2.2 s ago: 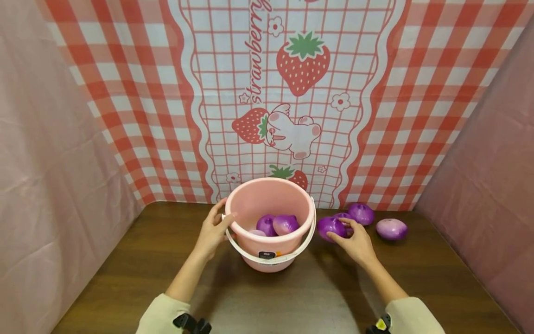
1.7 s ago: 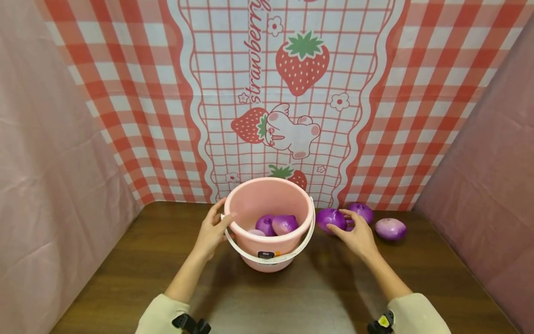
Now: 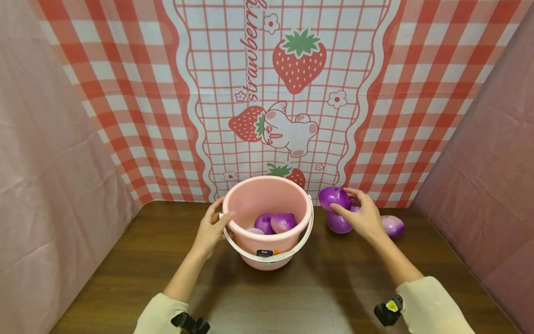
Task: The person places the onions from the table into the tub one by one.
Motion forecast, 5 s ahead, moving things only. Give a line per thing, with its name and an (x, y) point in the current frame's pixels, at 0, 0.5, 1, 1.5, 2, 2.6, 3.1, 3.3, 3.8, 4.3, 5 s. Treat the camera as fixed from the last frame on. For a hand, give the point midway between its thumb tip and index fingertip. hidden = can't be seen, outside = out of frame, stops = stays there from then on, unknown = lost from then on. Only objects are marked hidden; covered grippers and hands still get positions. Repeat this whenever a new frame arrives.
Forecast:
dark purple onion: (334, 199) (332, 194) (328, 192) (322, 188) (318, 187) (309, 185) (303, 184) (301, 184) (295, 185) (289, 187) (279, 190)
right hand: (342, 196) (340, 191) (335, 188) (330, 185) (325, 183) (317, 182) (310, 182) (308, 181) (302, 182) (296, 183) (286, 187)

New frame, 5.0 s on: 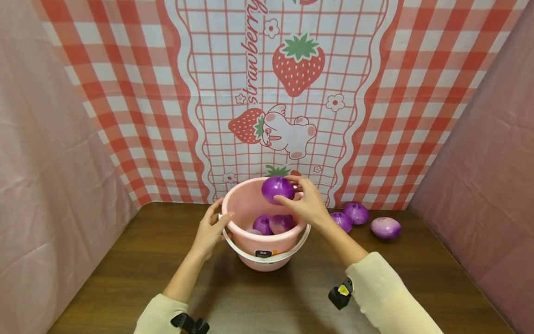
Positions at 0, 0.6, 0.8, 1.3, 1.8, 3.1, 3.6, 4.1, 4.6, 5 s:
dark purple onion: (278, 191) (272, 192) (271, 192) (266, 192) (262, 192) (249, 218) stops
right hand: (285, 188) (279, 189) (277, 189) (272, 188) (268, 188) (257, 192) (264, 190) (278, 186) (292, 183) (306, 181)

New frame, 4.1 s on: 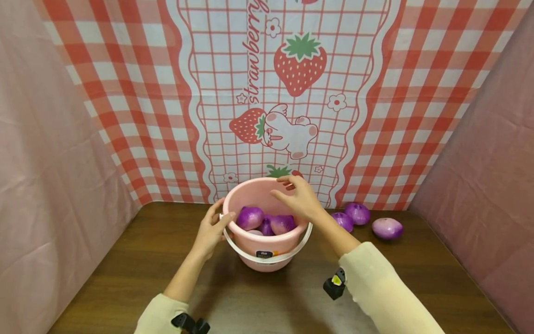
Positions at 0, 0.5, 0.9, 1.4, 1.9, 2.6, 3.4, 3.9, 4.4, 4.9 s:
right hand: (279, 186) (294, 183) (307, 181) (326, 180) (345, 185) (369, 195) (390, 208) (399, 219) (401, 225) (401, 226)

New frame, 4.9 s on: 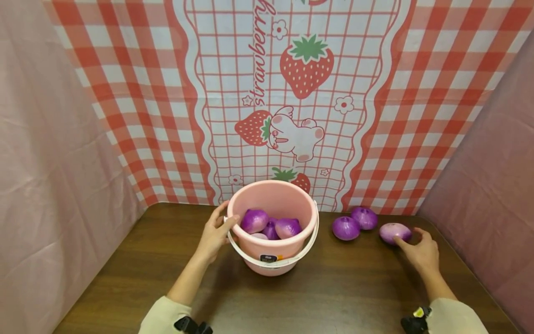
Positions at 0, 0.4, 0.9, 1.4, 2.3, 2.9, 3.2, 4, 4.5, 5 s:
pale pink and purple onion: (395, 234) (396, 234) (395, 234) (395, 234) (396, 234) (400, 229) (401, 226) (399, 219) (396, 216) (390, 212)
right hand: (410, 232) (407, 231) (402, 231) (400, 231) (403, 232) (407, 228) (410, 224) (408, 219) (405, 215) (400, 210)

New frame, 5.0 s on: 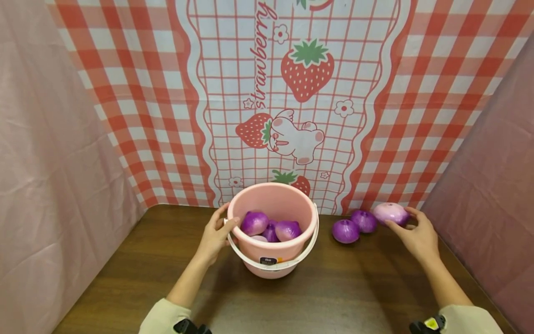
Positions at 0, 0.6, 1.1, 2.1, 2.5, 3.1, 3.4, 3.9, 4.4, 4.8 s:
pale pink and purple onion: (390, 214) (384, 208) (380, 205) (369, 196) (364, 193) (356, 190) (353, 188) (344, 186) (339, 186) (335, 186)
right hand: (400, 213) (392, 206) (390, 204) (378, 195) (373, 193) (364, 189) (361, 187) (352, 186) (347, 186) (344, 186)

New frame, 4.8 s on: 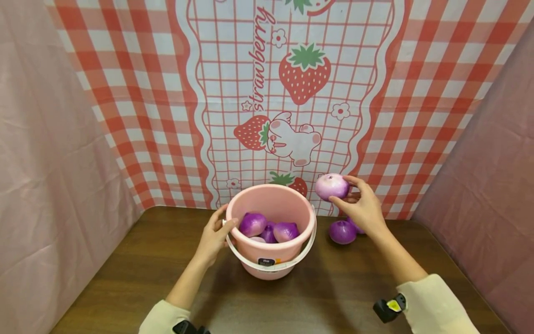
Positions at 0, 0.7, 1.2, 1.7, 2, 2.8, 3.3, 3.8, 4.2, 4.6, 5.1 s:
pale pink and purple onion: (332, 187) (328, 188) (324, 187) (320, 187) (316, 187) (306, 188) (299, 188) (291, 190) (283, 192) (278, 194) (275, 195)
right hand: (341, 187) (336, 187) (333, 186) (328, 186) (325, 186) (315, 188) (308, 188) (300, 189) (292, 191) (286, 192) (282, 193)

